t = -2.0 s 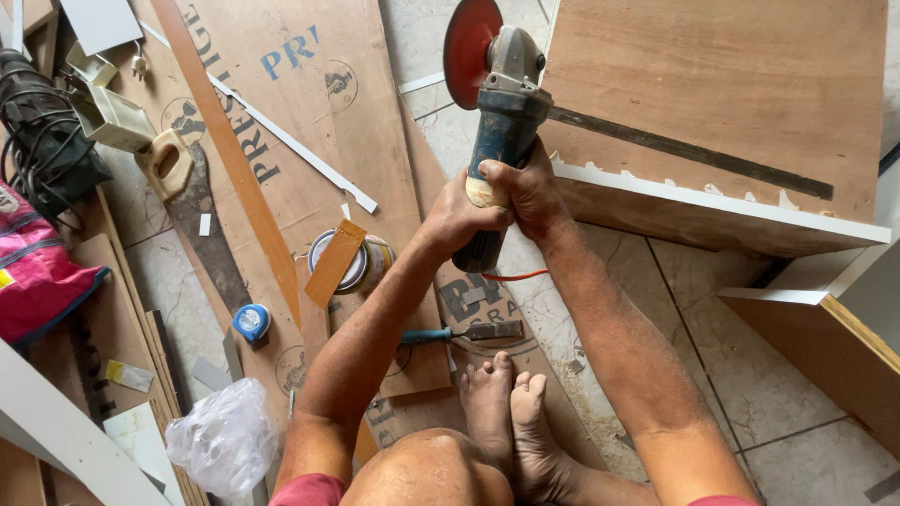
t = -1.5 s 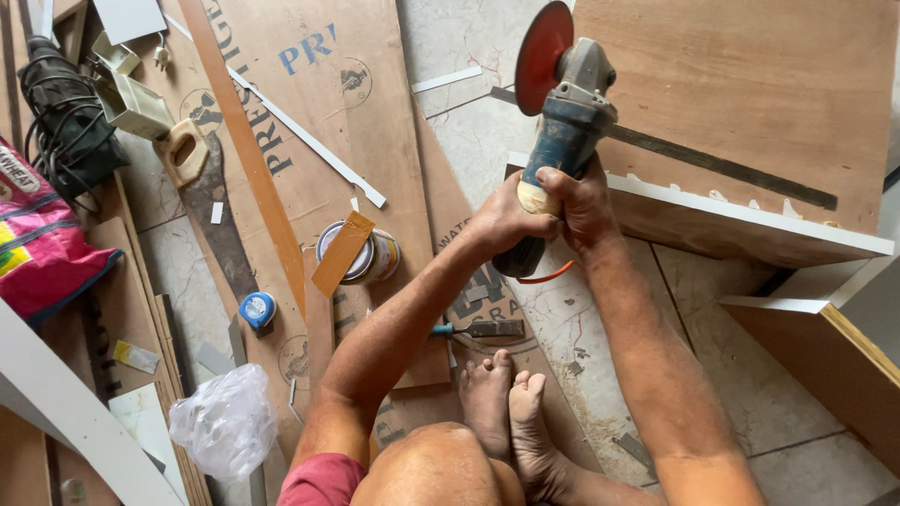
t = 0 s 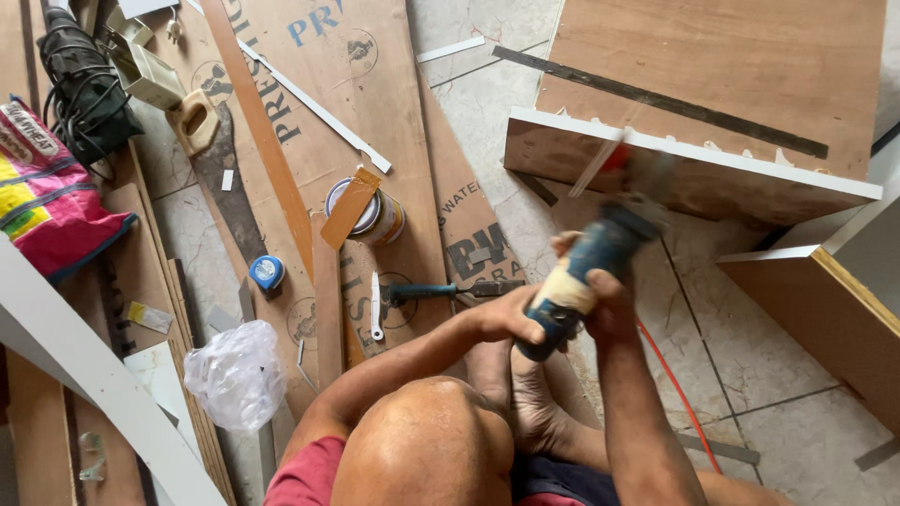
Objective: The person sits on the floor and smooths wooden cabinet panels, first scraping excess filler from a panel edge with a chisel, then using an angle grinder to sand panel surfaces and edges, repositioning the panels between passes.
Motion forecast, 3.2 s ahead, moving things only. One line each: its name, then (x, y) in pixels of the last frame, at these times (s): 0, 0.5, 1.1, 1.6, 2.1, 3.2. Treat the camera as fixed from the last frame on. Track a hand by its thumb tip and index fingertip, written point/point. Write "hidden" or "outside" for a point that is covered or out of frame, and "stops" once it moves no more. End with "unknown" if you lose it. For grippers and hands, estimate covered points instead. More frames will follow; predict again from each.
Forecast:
blue angle grinder with sanding disc: (605, 246) (426, 126) (401, 94) (397, 102) stops
long edge banding strip: (658, 101) (658, 101) (658, 101) (658, 101) (658, 101) outside
left hand: (541, 336)/(582, 304) (457, 191)/(446, 174) (438, 140)/(399, 137) (430, 152)/(387, 135) (487, 50)/(477, 34) (847, 181)/outside
right hand: (595, 276)/(580, 236) (518, 225)/(526, 198) (584, 354)/(591, 324) (578, 365)/(582, 333) (577, 354)/(585, 326) (711, 365)/(753, 352)

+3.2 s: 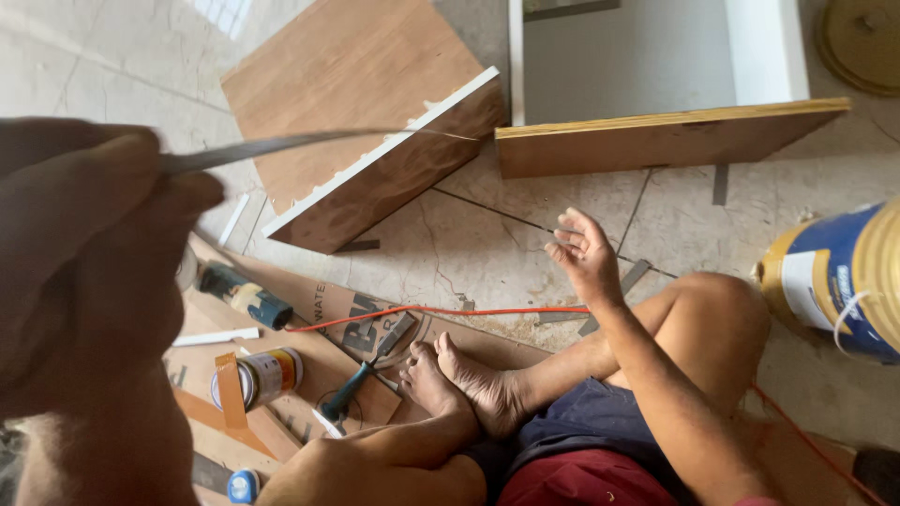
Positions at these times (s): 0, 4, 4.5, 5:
long edge banding strip: (267, 143) (660, 138) (654, 137) (676, 133)
left hand: (185, 207)/(161, 189) (486, 146)/(486, 134) (484, 143)/(486, 136) (484, 132)/(493, 126)

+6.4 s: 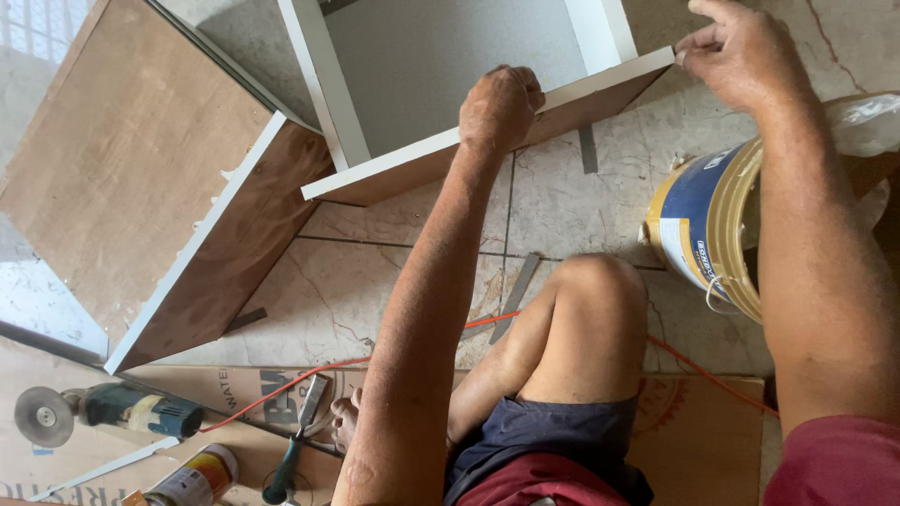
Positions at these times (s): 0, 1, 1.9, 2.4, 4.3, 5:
long edge banding strip: (492, 125) (503, 126) (533, 99) (497, 109) (471, 120) (471, 120)
chisel with blue handle: (297, 437) (297, 437) (297, 437) (297, 437) (321, 415) (269, 262)
left hand: (540, 90)/(537, 91) (551, 91)/(538, 62) (372, 158)/(361, 151) (338, 158)/(333, 162) (315, 440)/(283, 426) (281, 351)/(248, 316)
right hand: (677, 55)/(687, 0) (649, 52)/(651, 46) (336, 428)/(323, 425) (324, 450)/(312, 454) (414, 322)/(404, 281) (496, 215)/(484, 199)

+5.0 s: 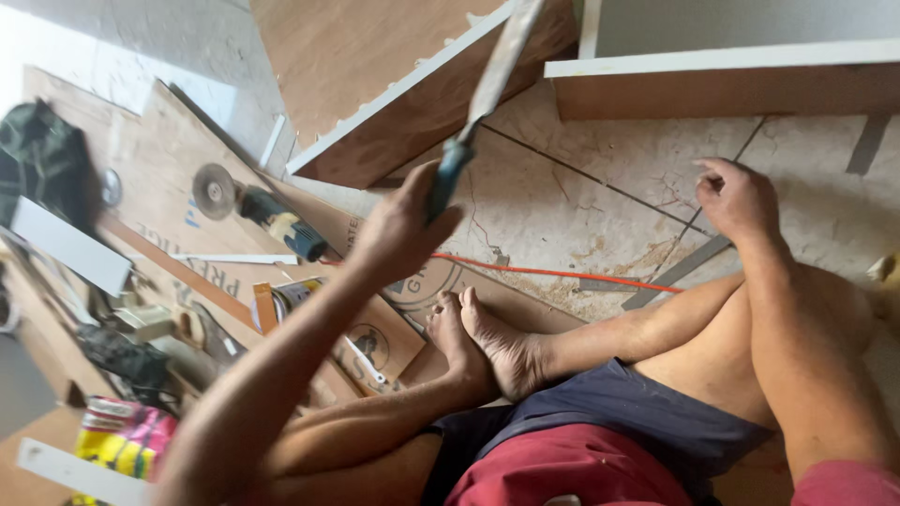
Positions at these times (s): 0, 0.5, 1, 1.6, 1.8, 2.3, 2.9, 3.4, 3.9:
chisel with blue handle: (470, 126) (545, 98) (543, 101) (553, 98) (570, 103) (630, 104) (717, 110) (861, 96) outside
left hand: (452, 215)/(433, 170) (527, 177)/(516, 123) (519, 180)/(511, 125) (527, 179)/(523, 125) (542, 185)/(540, 130) (587, 190)/(588, 132) (646, 198)/(663, 136) (747, 190)/(783, 123) (815, 183)/(873, 117)
right hand: (699, 178)/(693, 156) (673, 182)/(669, 163) (668, 188)/(664, 168) (663, 196)/(660, 172) (659, 198)/(657, 173) (652, 201)/(652, 177) (646, 197)/(648, 173) (646, 194)/(650, 183) (694, 153)/(688, 136)

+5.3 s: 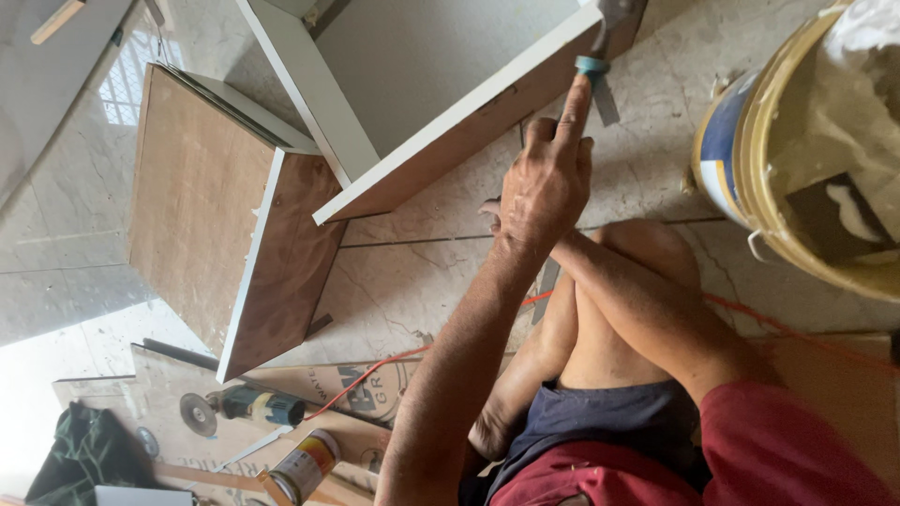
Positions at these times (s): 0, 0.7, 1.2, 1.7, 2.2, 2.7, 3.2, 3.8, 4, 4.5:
chisel with blue handle: (598, 49) (473, 150) (361, 236) (342, 258) (355, 251) (408, 202) (526, 118) (609, 50) (572, 75) (398, 218)
left hand: (584, 143)/(574, 76) (498, 221)/(469, 175) (407, 282)/(369, 252) (388, 301)/(352, 270) (402, 292)/(365, 262) (447, 259)/(414, 219) (534, 206)/(519, 149) (595, 149)/(595, 77) (573, 156)/(566, 90) (435, 271)/(400, 235)
right hand: (482, 220)/(474, 202) (494, 224)/(497, 214) (501, 224)/(489, 203) (506, 224)/(494, 205) (503, 224)/(490, 203) (496, 228)/(484, 208) (499, 177)/(496, 146) (480, 230)/(471, 206) (462, 206)/(489, 167) (500, 227)/(486, 206)

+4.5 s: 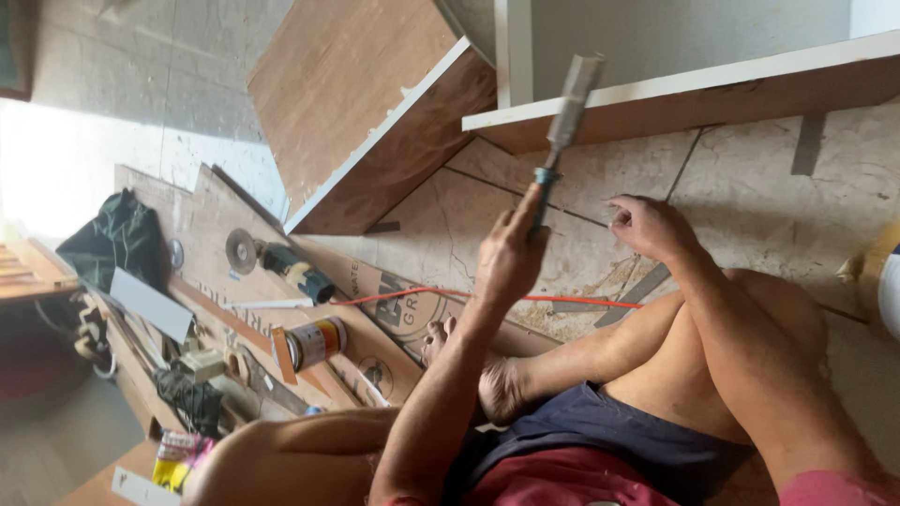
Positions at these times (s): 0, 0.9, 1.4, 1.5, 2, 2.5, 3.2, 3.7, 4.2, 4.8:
blue angle grinder with sanding disc: (280, 261) (280, 261) (280, 261) (280, 261) (280, 261) (280, 261) (280, 261) (323, 281) (293, 272) (347, 294)
chisel with blue handle: (551, 160) (458, 172) (451, 178) (436, 189) (507, 258) stops
left hand: (542, 230)/(531, 180) (472, 233)/(452, 192) (469, 234)/(446, 196) (468, 238)/(435, 205) (512, 261)/(503, 247) (327, 191)/(333, 181) (351, 297)/(332, 282) (328, 277)/(334, 275) (310, 266)/(288, 278) (374, 348)/(376, 289)
right hand: (611, 222)/(607, 195) (619, 222)/(614, 197) (624, 220)/(621, 194) (625, 216)/(623, 191) (631, 204)/(628, 179) (582, 109)/(580, 72) (558, 171)/(554, 150) (573, 179)/(559, 159) (563, 172)/(547, 154) (390, 307)/(389, 263)

